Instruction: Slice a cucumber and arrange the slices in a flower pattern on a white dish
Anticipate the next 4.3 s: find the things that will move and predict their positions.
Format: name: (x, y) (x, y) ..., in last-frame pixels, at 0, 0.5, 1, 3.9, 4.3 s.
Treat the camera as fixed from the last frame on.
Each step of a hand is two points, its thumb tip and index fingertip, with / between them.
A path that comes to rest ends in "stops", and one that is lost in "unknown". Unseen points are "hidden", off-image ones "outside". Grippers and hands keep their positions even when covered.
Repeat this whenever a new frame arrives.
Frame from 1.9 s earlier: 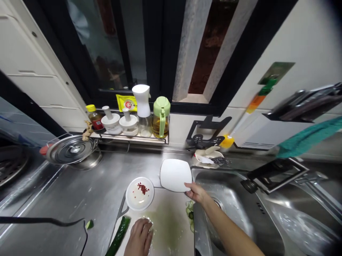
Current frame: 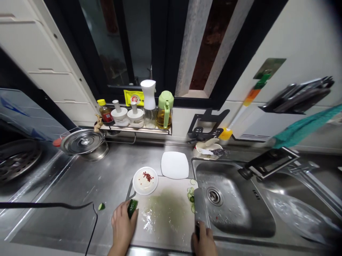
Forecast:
long green cucumber: (129, 213) (158, 216) (169, 216) stops
kitchen knife: (199, 210) (207, 217) (182, 214) hidden (176, 212)
left hand: (134, 209)/(131, 201) (159, 217)/(160, 208) (168, 216)/(171, 209) (167, 223)/(171, 216) (167, 223)/(171, 217)
right hand: (199, 232)/(196, 222) (208, 242)/(209, 231) (189, 240)/(183, 230) unknown

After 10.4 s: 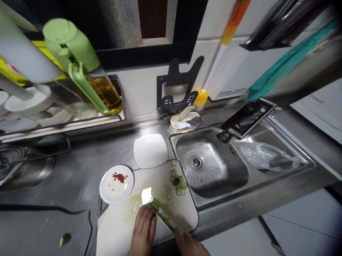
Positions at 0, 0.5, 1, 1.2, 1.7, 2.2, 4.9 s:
kitchen knife: hidden hidden (159, 211) (158, 209) (156, 206) (160, 200) hidden

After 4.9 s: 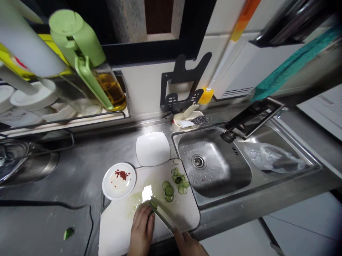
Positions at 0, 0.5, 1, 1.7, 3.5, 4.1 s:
kitchen knife: hidden hidden (160, 212) (156, 206) (159, 214) (155, 208)

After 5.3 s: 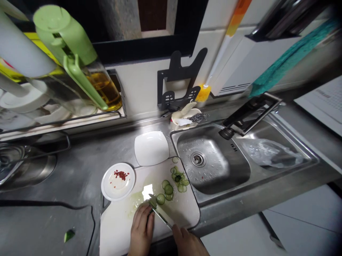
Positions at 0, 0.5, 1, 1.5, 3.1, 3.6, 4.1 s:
kitchen knife: (162, 217) (161, 215) (160, 214) (157, 208) hidden hidden (159, 214)

